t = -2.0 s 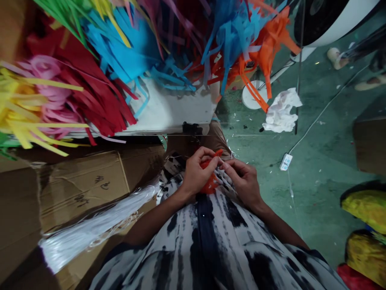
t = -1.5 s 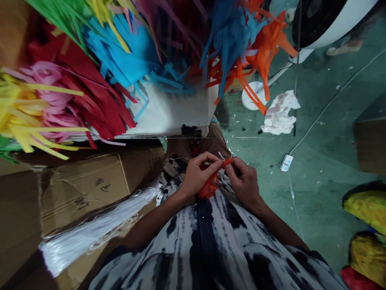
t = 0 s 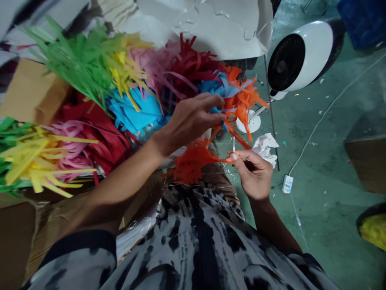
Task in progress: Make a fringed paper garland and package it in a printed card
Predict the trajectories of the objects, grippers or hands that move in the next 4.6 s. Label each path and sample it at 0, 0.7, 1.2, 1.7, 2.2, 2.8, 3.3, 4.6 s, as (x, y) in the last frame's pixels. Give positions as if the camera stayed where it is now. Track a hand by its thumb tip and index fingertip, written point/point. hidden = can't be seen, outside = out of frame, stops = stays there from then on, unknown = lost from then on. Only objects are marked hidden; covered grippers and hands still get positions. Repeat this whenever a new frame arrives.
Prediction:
orange paper tassel: (193, 161) (208, 174) (206, 176) (204, 177) (202, 178) (201, 180) (205, 179) (197, 154)
light blue paper tassel: (214, 89) (171, 146) (177, 151) (176, 152) (179, 153) (178, 152) (180, 149) (189, 162)
thin white string: (234, 151) (236, 159) (231, 157) (226, 152) (222, 152) (226, 154) stops
left hand: (226, 121)/(224, 119) (227, 159)/(234, 149) (226, 158)/(231, 154) (221, 150)/(220, 150) (221, 145)/(214, 147) (228, 153)/(217, 150) (232, 155)/(226, 132) (195, 89)/(193, 85)
right hand: (232, 155)/(229, 155) (236, 157)/(234, 155) (228, 153)/(228, 150) (225, 150)/(223, 151) (227, 159)/(224, 161) (228, 154)/(224, 157) (229, 155)/(225, 160) (227, 151)/(225, 154)

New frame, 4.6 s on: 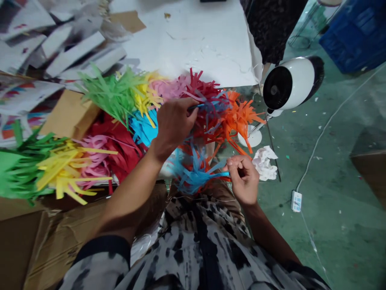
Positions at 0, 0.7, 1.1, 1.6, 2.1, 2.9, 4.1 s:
orange paper tassel: (202, 164) (200, 166) (199, 163) (202, 167) (206, 160) (219, 175) (212, 182)
light blue paper tassel: (194, 172) (194, 177) (192, 173) (191, 176) (192, 173) (205, 180) (202, 181)
red paper tassel: (202, 90) (202, 90) (202, 90) (200, 98) (185, 82) (192, 145) (191, 145)
thin white string: (229, 164) (226, 164) (224, 163) (223, 163) (223, 163) (236, 152) (232, 153)
left hand: (201, 110)/(200, 107) (220, 128)/(221, 127) (178, 107)/(176, 114) (192, 115)/(191, 118) (160, 56)/(153, 54) (230, 155)/(231, 149) (227, 153)/(228, 151)
right hand: (229, 161)/(228, 164) (226, 161)/(225, 165) (224, 162)/(223, 165) (224, 163)/(223, 166) (223, 162)/(223, 165) (235, 149)/(233, 155) (229, 151)/(230, 151)

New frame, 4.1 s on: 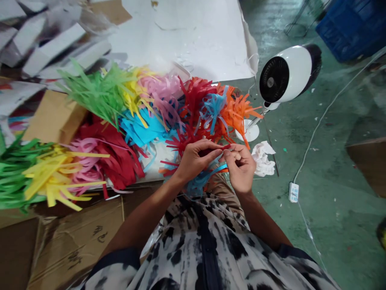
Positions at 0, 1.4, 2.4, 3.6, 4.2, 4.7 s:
thin white string: (229, 151) (229, 152) (226, 152) (214, 156) stops
left hand: (224, 151)/(224, 149) (223, 153)/(227, 148) (220, 153)/(222, 153) (218, 144)/(212, 152) (218, 147)/(214, 149) (218, 152)/(215, 153)
right hand: (225, 149)/(227, 149) (226, 150)/(228, 151) (226, 150)/(226, 151) (216, 155)/(225, 135) (216, 154)/(225, 135) (215, 156)/(224, 137)

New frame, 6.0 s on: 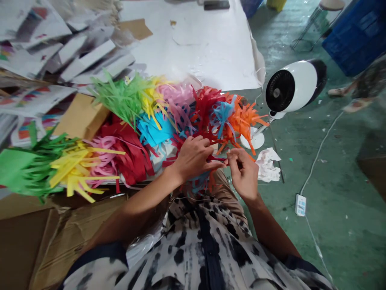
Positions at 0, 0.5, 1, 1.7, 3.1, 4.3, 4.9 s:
light blue paper tassel: (198, 182) (194, 171) (197, 173) (196, 177) (196, 178) (174, 167) (175, 167)
red paper tassel: (181, 153) (192, 155) (194, 156) (192, 158) (193, 157) (187, 152) (186, 150)
pink paper tassel: (178, 101) (178, 101) (178, 101) (178, 101) (168, 119) (194, 176) (206, 188)
thin white string: (227, 159) (229, 159) (237, 156) (233, 161) (233, 163) hidden (217, 165)
left hand: (224, 163)/(210, 156) (204, 122)/(197, 121) (207, 110)/(206, 110) (193, 119)/(193, 117) (159, 102)/(153, 79) (214, 171)/(213, 168) (214, 160)/(209, 163)
right hand: (229, 155)/(227, 156) (230, 155)/(228, 157) (239, 152)/(237, 156) (236, 154)/(234, 158) (236, 159)/(234, 161) (218, 167)/(218, 169) (223, 169)/(225, 157)

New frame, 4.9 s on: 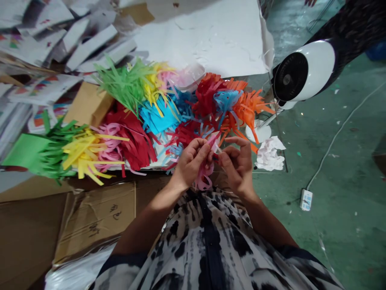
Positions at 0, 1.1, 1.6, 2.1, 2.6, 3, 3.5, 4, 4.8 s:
light blue paper tassel: (175, 151) (178, 150) (177, 150) (180, 149) (180, 151) (181, 150) (181, 151) (181, 153) (192, 166)
pink paper tassel: (204, 171) (208, 165) (209, 171) (209, 168) (209, 170) (209, 170) (208, 167) (210, 168) (211, 159)
thin white string: (217, 150) (221, 151) (220, 150) (218, 149) (217, 151) (218, 151) (217, 150) (221, 152) (233, 151)
left hand: (213, 144)/(209, 149) (221, 157)/(215, 156) (220, 151)/(216, 151) (216, 143)/(211, 149) (217, 145)/(212, 149) (218, 148)/(211, 150) (219, 157)/(215, 154) (219, 163)/(219, 159) (213, 163)/(214, 162)
right hand: (223, 154)/(226, 142) (224, 152)/(226, 143) (221, 153)/(223, 152) (219, 154)/(220, 158) (220, 158)/(220, 160) (220, 154)/(221, 159) (221, 158)/(222, 161) (224, 160)/(220, 157) (241, 147)/(240, 148)

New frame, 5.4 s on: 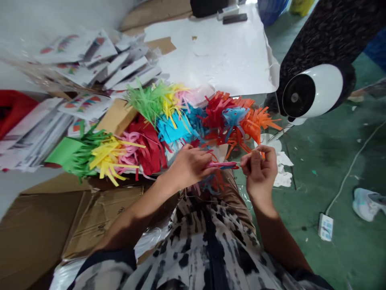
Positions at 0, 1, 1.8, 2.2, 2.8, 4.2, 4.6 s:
orange paper tassel: (216, 181) (214, 184) (220, 181) (223, 183) (217, 185) (222, 182) (224, 185)
light blue paper tassel: (206, 184) (190, 183) (202, 183) (204, 183) (203, 186) hidden hidden
red paper tassel: hidden (185, 158) (196, 163) (196, 160) (190, 160) (183, 157) (183, 158)
pink paper tassel: (211, 167) (200, 172) (206, 170) (208, 171) (203, 170) (205, 176) (206, 180)
yellow paper tassel: (173, 101) (173, 101) (173, 101) (174, 99) (148, 102) (192, 139) (192, 143)
thin white string: (241, 163) (237, 161) (244, 159) (248, 159) (242, 160) (228, 143) (231, 143)
left hand: (218, 168)/(207, 168) (163, 114)/(163, 116) (167, 104)/(165, 99) (154, 81)/(150, 85) (125, 43)/(121, 11) (226, 142)/(225, 143) (229, 148)/(231, 146)
right hand: (256, 149)/(256, 153) (241, 151)/(242, 153) (256, 143)/(254, 147) (254, 145)/(253, 147) (249, 146)/(251, 148) (227, 148)/(229, 148) (232, 148)/(232, 149)

